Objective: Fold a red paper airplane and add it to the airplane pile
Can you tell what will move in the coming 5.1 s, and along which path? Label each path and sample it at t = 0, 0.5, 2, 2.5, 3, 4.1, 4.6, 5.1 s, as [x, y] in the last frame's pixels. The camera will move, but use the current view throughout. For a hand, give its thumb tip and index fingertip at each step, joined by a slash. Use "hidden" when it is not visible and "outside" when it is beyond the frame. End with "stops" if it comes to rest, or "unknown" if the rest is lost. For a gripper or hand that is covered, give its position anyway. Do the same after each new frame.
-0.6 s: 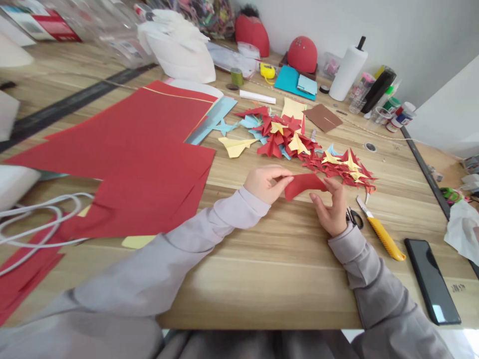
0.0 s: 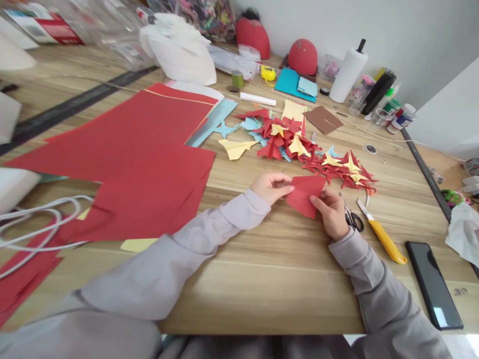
left hand: [299, 191]/[296, 184] [297, 199]/[303, 187] [303, 189]/[295, 194] [307, 202]/[300, 199] [308, 195]/[299, 197] [300, 179]/[296, 181] [298, 187]/[296, 178] [295, 188]/[294, 180]
right hand: [311, 196]/[309, 189] [313, 195]/[314, 191] [302, 202]/[302, 199] [301, 202]/[300, 201] [304, 199]/[302, 196] [306, 196]/[302, 192] [328, 186]/[305, 197] [318, 190]/[307, 205]

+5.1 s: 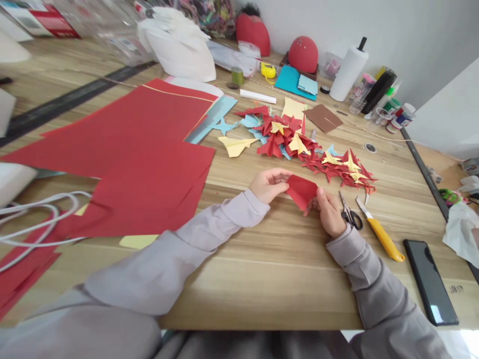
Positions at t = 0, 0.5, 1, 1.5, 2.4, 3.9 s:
small red folding paper: [302, 191] [298, 197] [297, 210] [299, 206] [295, 208] [296, 210]
left hand: [295, 186]/[294, 178] [294, 183]/[298, 177] [296, 197]/[306, 192] [298, 192]/[298, 193] [293, 191]/[295, 191] [296, 196]/[293, 196]
right hand: [318, 188]/[307, 203] [327, 188]/[303, 193] [303, 198]/[301, 196] [307, 196]/[306, 194] [306, 199]/[305, 195] [308, 202]/[299, 199]

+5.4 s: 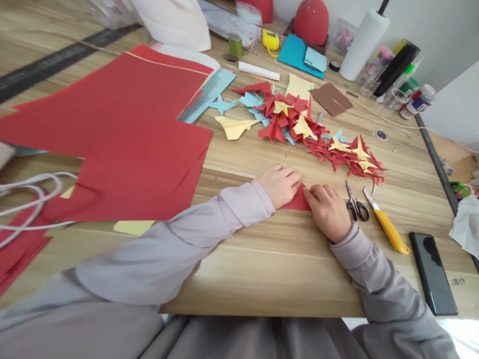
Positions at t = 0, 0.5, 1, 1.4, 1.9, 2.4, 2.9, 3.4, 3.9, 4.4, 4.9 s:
small red folding paper: [299, 200] [298, 201] [298, 200] [300, 201] [303, 199] [304, 200] [308, 203] [308, 202] [306, 204] [310, 203] [310, 202]
left hand: [301, 185]/[295, 186] [301, 187]/[298, 185] [302, 186]/[298, 186] [301, 186]/[299, 185] [301, 198]/[300, 191] [304, 196]/[301, 193] [304, 197]/[301, 196] [305, 202]/[303, 195] [305, 202]/[305, 194] [308, 203]/[307, 196] [306, 206]/[306, 187]
right hand: [309, 197]/[303, 191] [307, 198]/[304, 190] [308, 202]/[301, 196] [309, 201]/[305, 191] [308, 201]/[304, 192] [310, 202]/[307, 197] [316, 207]/[313, 202] [314, 208]/[310, 206] [309, 200]/[304, 191] [315, 200]/[309, 200] [319, 214]/[313, 208]

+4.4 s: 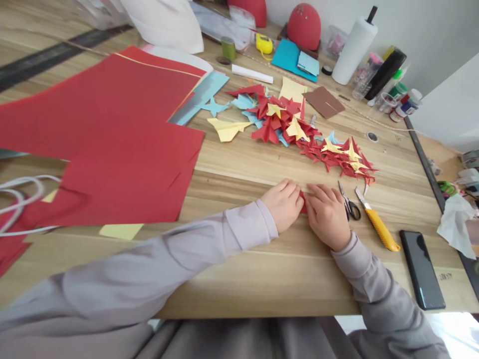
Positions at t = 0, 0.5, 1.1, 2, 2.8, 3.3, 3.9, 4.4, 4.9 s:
small red folding paper: [303, 203] [303, 202] [289, 181] [290, 187] stops
left hand: [301, 204]/[300, 197] [299, 207]/[299, 188] [283, 178]/[282, 167] [285, 180]/[295, 175] [286, 179]/[293, 180] [292, 188]/[291, 188] [289, 187]/[293, 188] [286, 187]/[291, 187] [288, 178]/[291, 177]
right hand: [308, 201]/[303, 200] [312, 214]/[306, 209] [294, 193]/[292, 183] [298, 194]/[286, 184] [298, 191]/[290, 185] stops

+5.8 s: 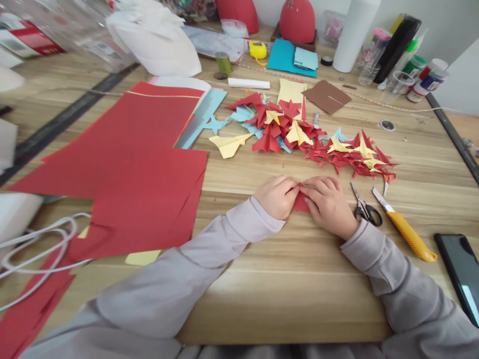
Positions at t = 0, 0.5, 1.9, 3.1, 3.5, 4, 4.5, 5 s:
left hand: [297, 193]/[299, 193] [296, 193]/[300, 194] [295, 194]/[301, 194] [300, 203]/[301, 190] [298, 200]/[300, 192] [291, 199]/[298, 193] [295, 202]/[299, 193] [296, 202]/[298, 195]

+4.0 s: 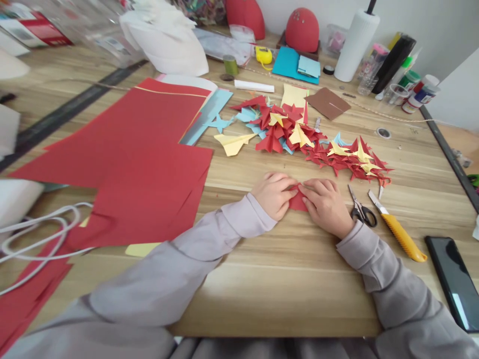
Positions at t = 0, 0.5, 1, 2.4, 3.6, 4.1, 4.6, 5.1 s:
small red folding paper: [298, 200] [298, 201] [298, 200] [305, 187] [307, 199] [305, 200] stops
left hand: [290, 198]/[298, 193] [294, 201]/[299, 193] [296, 201]/[297, 195] [304, 187]/[302, 179] [304, 192]/[305, 194] [308, 191]/[304, 194] [311, 194]/[308, 197] [306, 195]/[307, 196]
right hand: [304, 198]/[297, 188] [303, 198]/[296, 187] [304, 196]/[296, 187] [312, 188]/[308, 188] [311, 193]/[312, 200] [311, 193]/[313, 202] stops

